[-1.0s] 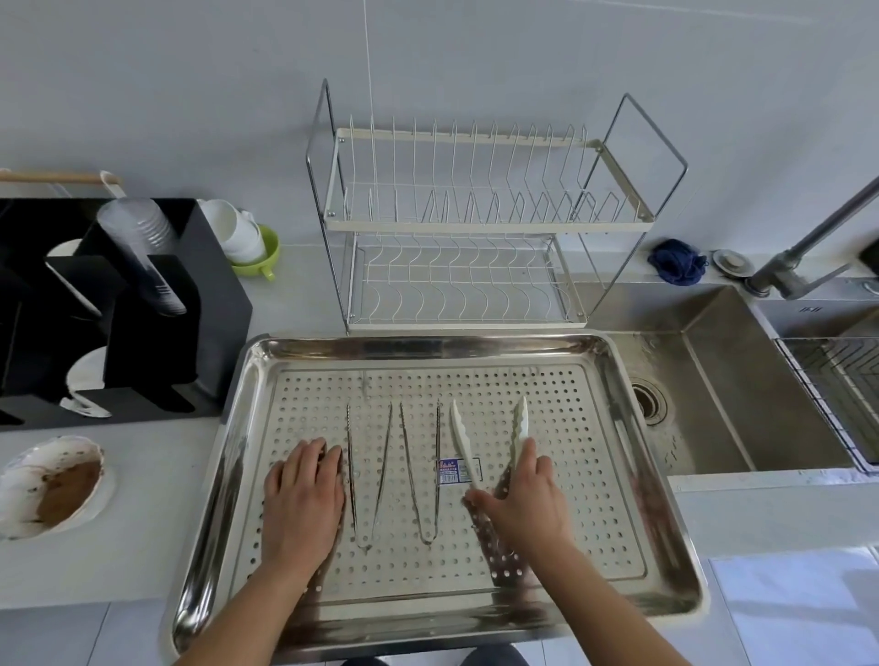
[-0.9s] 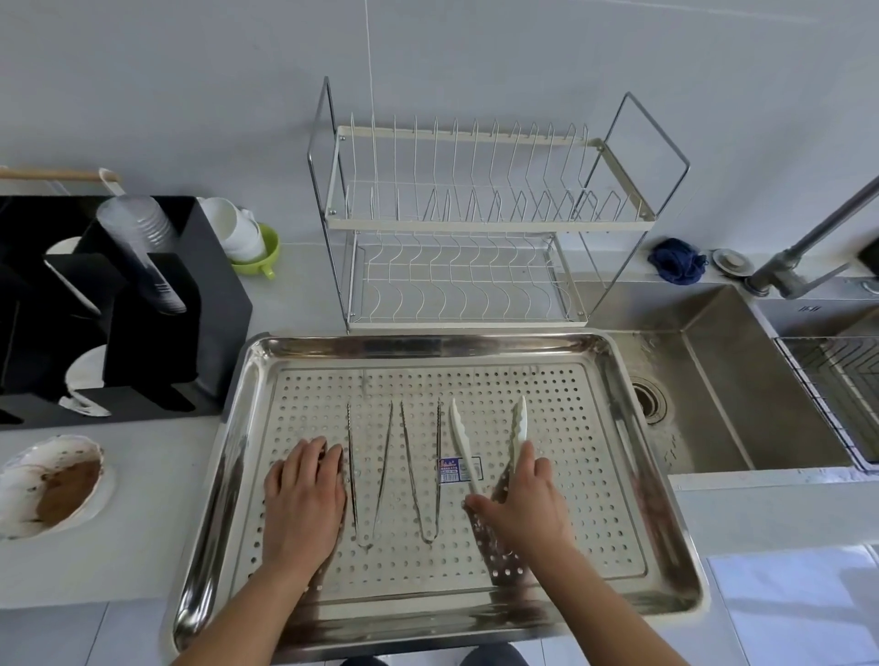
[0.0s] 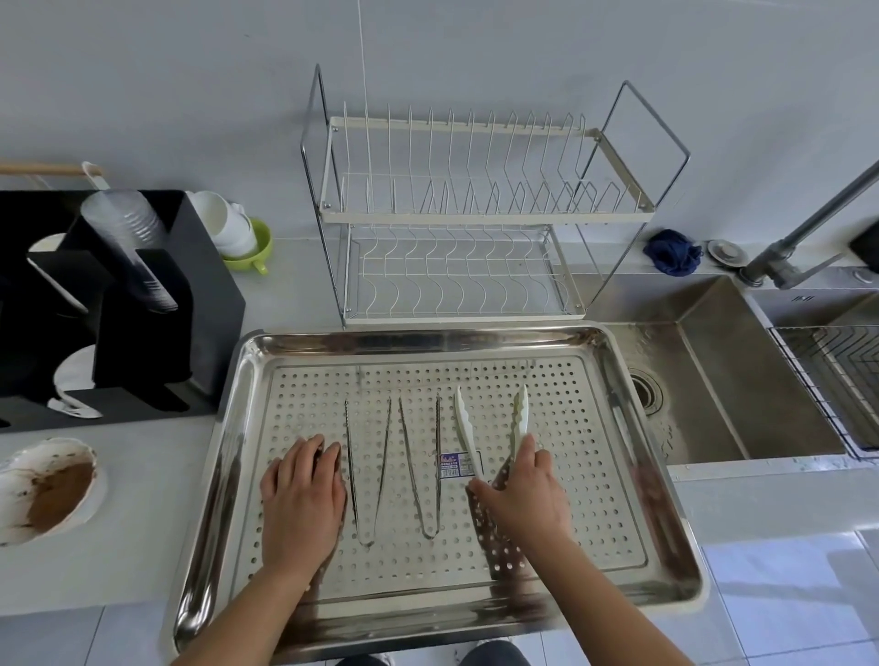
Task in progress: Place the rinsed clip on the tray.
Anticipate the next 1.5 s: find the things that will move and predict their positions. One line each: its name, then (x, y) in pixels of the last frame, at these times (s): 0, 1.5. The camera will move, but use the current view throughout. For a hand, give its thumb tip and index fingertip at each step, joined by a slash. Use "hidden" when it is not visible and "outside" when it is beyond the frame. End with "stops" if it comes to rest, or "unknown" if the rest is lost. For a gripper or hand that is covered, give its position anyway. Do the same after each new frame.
left hand: (336, 478)/(333, 459) (360, 443)/(342, 404)
right hand: (470, 477)/(534, 429) (498, 434)/(508, 405)

